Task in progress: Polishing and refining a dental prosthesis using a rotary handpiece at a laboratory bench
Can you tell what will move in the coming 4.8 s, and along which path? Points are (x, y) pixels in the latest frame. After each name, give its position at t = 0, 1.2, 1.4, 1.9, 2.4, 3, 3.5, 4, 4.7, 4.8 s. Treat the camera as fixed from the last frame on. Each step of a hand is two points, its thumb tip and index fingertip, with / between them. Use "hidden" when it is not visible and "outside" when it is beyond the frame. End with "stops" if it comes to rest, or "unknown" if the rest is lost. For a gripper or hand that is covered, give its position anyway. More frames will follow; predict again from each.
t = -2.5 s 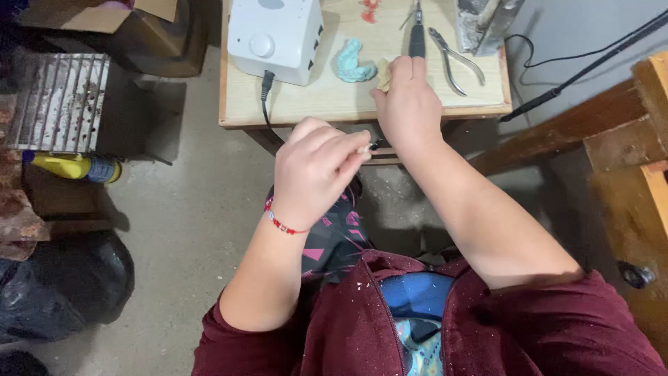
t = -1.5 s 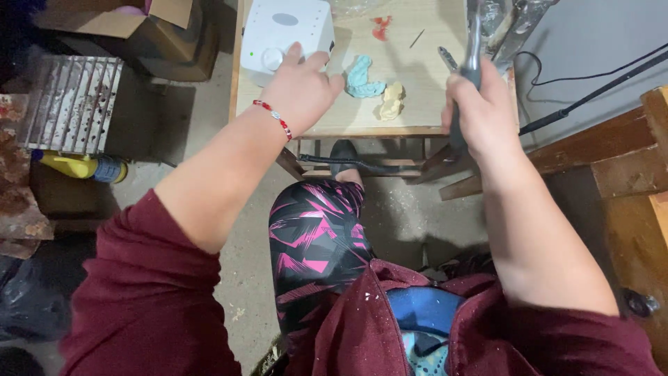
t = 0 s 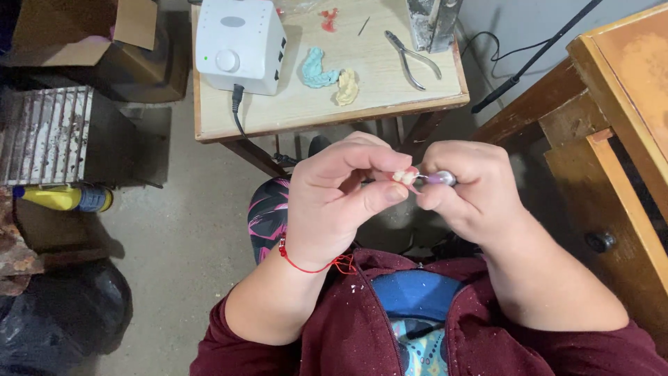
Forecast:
rotary handpiece with purple bur: (445, 179) (443, 182) (448, 182) (446, 180) (448, 187) (448, 189) (463, 183) (513, 186) (480, 199) (477, 196)
small pink partial denture: (405, 175) (409, 180) (413, 182) (414, 180) (422, 189) (425, 191) (419, 181) (425, 184) (411, 175) (412, 171)
left hand: (407, 190)/(402, 166) (407, 183)/(407, 172) (412, 193)/(408, 175) (415, 193)/(411, 172) (419, 196)/(423, 172) (422, 196)/(431, 173) (416, 186)/(420, 172) (424, 189)/(417, 181) (398, 167)/(399, 170) (390, 166)/(400, 166)
right hand: (421, 198)/(438, 191) (411, 195)/(430, 188) (412, 193)/(438, 193) (417, 192)/(441, 195) (414, 208)/(447, 190) (415, 211)/(446, 192) (421, 193)/(440, 186) (435, 188)/(437, 181) (426, 179)/(428, 180) (423, 174)/(428, 180)

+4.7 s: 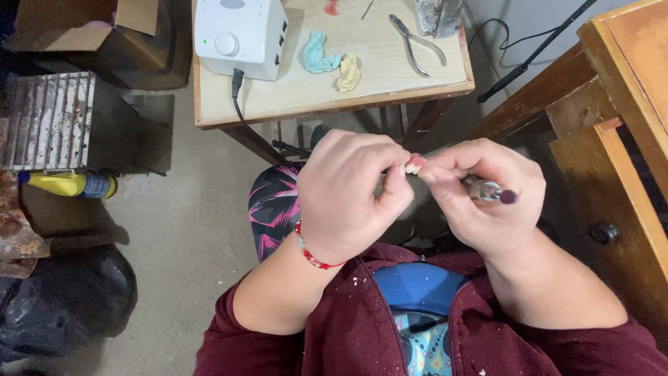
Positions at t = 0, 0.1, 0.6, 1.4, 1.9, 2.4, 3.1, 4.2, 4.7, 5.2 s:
rotary handpiece with purple bur: (484, 190) (482, 187) (478, 168) (498, 202) (462, 172) (449, 180) (444, 185) (449, 180) (446, 152) (444, 122)
small pink partial denture: (414, 164) (415, 160) (424, 157) (421, 174) (408, 165) (417, 179) (415, 181) (418, 184) (402, 159) (380, 18)
left hand: (401, 155)/(402, 158) (393, 154)/(403, 154) (422, 174)/(423, 144) (427, 184)/(437, 155) (413, 174)/(418, 148) (419, 191)/(428, 167) (417, 194)/(428, 172) (422, 197)/(432, 179) (409, 163)/(398, 173) (376, 8)/(375, 30)
right hand: (429, 168)/(431, 170) (427, 164)/(431, 169) (438, 156)/(434, 165) (432, 181)/(439, 179) (429, 193)/(450, 185) (423, 205)/(444, 190) (426, 210)/(437, 195) (425, 216)/(449, 184) (409, 153)/(418, 167) (418, 106)/(412, 100)

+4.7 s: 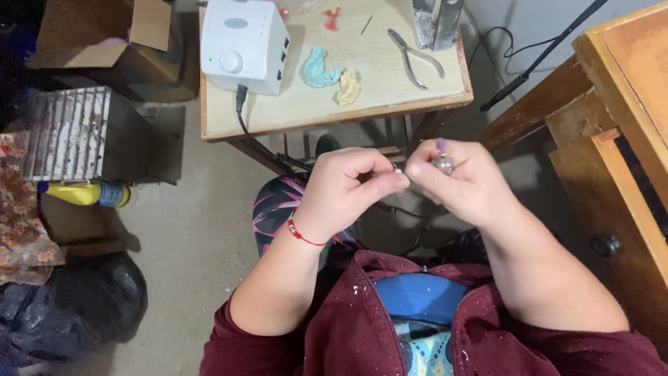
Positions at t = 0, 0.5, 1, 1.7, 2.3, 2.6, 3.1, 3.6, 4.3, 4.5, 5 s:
rotary handpiece with purple bur: (443, 165) (444, 134) (452, 107) (475, 92) (453, 112) (463, 114) (462, 126) (460, 129) (457, 132) (458, 130) (456, 124)
small pink partial denture: (399, 172) (380, 34) hidden hidden hidden hidden hidden hidden hidden hidden hidden
pink partial denture with long flange: hidden hidden hidden (427, 83) (406, 106) (410, 107) (417, 117) (416, 117) stops
left hand: (406, 177)/(395, 186) (376, 25)/(376, 45) outside (414, 77)/(423, 79) (401, 101)/(414, 84) (405, 104)/(418, 84) (412, 113)/(422, 96) (411, 110)/(423, 96) (407, 111)/(419, 99) (407, 110)/(420, 99) (405, 108)/(417, 95)
right hand: (407, 166)/(415, 180) (418, 119)/(412, 113) (424, 95)/(422, 94) (434, 82)/(432, 108) (416, 111)/(413, 139) (424, 132)/(457, 128) (426, 140)/(458, 137) (426, 141)/(457, 138) (419, 142)/(467, 138) (414, 144)/(469, 133) (419, 140)/(447, 131)

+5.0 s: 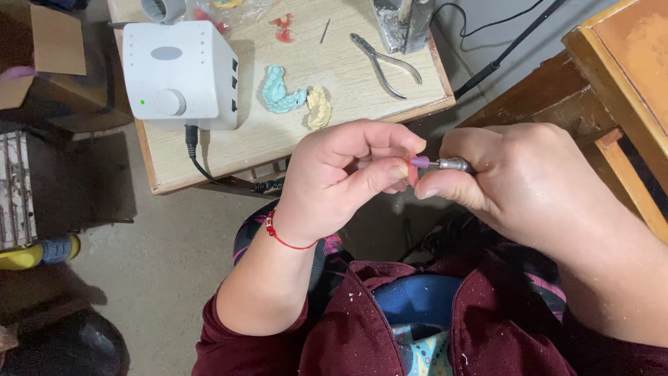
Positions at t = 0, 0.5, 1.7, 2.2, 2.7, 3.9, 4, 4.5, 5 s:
rotary handpiece with purple bur: (459, 164) (458, 168) (454, 163) (454, 165) (462, 139) (432, 143) (402, 136) (339, 40) (355, 62)
pink partial denture with long flange: (412, 172) (411, 171) (410, 169) (410, 166) (411, 153) outside stops
horseshoe-shaped turquoise dental cast: (279, 92) (279, 92) (279, 92) (279, 92) (279, 92) (279, 92) (279, 92) (279, 92) (297, 97)
left hand: (405, 166)/(416, 146) (403, 165)/(415, 148) (401, 161)/(414, 144) (401, 159)/(415, 144) (410, 155)/(413, 145) (214, 82)/(195, 46) (242, 105)/(192, 48) (230, 114)/(187, 43) (295, 122)/(283, 49)
right hand: (420, 190)/(447, 167) (419, 190)/(468, 175) (421, 186)/(443, 167) (417, 187)/(453, 165) (406, 167)/(450, 155) (424, 142)/(420, 114) (388, 116)/(399, 91) (354, 63)/(326, 43) (310, 134)/(308, 81)

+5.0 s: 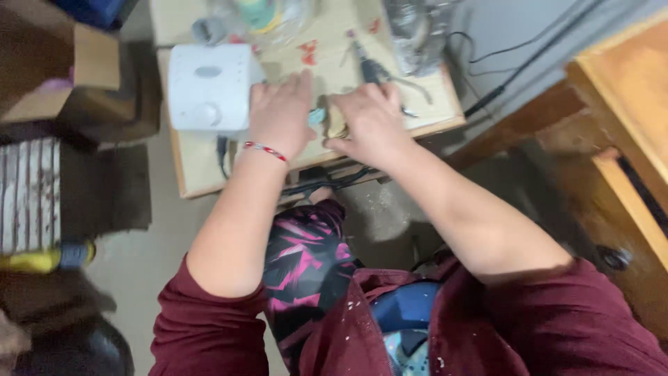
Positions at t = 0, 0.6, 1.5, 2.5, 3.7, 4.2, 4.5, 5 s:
horseshoe-shaped turquoise dental cast: (315, 115) (554, 250) outside outside outside outside outside outside
small yellow dental cast: (335, 120) (518, 166) outside hidden hidden hidden hidden hidden
left hand: (312, 137)/(306, 72) (556, 276)/(610, 216) outside outside outside outside outside outside
right hand: (327, 148)/(328, 101) (599, 294)/(566, 287) outside outside outside outside outside outside

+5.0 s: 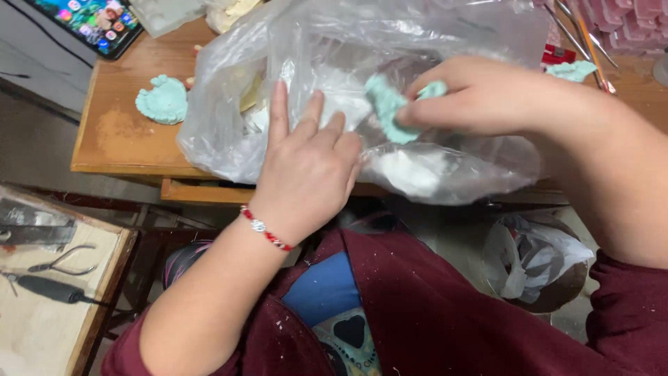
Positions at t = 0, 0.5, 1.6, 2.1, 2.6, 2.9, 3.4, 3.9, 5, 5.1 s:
horseshoe-shaped turquoise dental cast: (395, 108) (377, 124) stops
round turquoise dental cast: (163, 100) (163, 100) (163, 100) (163, 100) (163, 100) (170, 101) (159, 67) (382, 87) (351, 85) (351, 90)
clear plastic bag: (386, 104) (384, 94) (384, 93) (373, 96) (381, 119) stops
white paper slip: (409, 170) (409, 170) (406, 179) (407, 188) (388, 88) (393, 92) (406, 90) stops
left hand: (361, 156)/(344, 155) (363, 137)/(366, 163) (351, 164)/(385, 143) (350, 170)/(357, 178) (316, 283)/(309, 216) (191, 124)/(114, 52) (195, 101)/(115, 23) (389, 123)/(387, 46) (348, 103)/(363, 66) (342, 90)/(363, 66)
right hand: (400, 118)/(432, 131) (407, 91)/(386, 75) (426, 190)/(427, 170) (400, 171)/(393, 160) (391, 87)/(380, 19) (417, 73)/(409, 10) (496, 217)/(477, 127) (486, 210)/(473, 124) (599, 182)/(584, 175) (608, 192)/(592, 186)

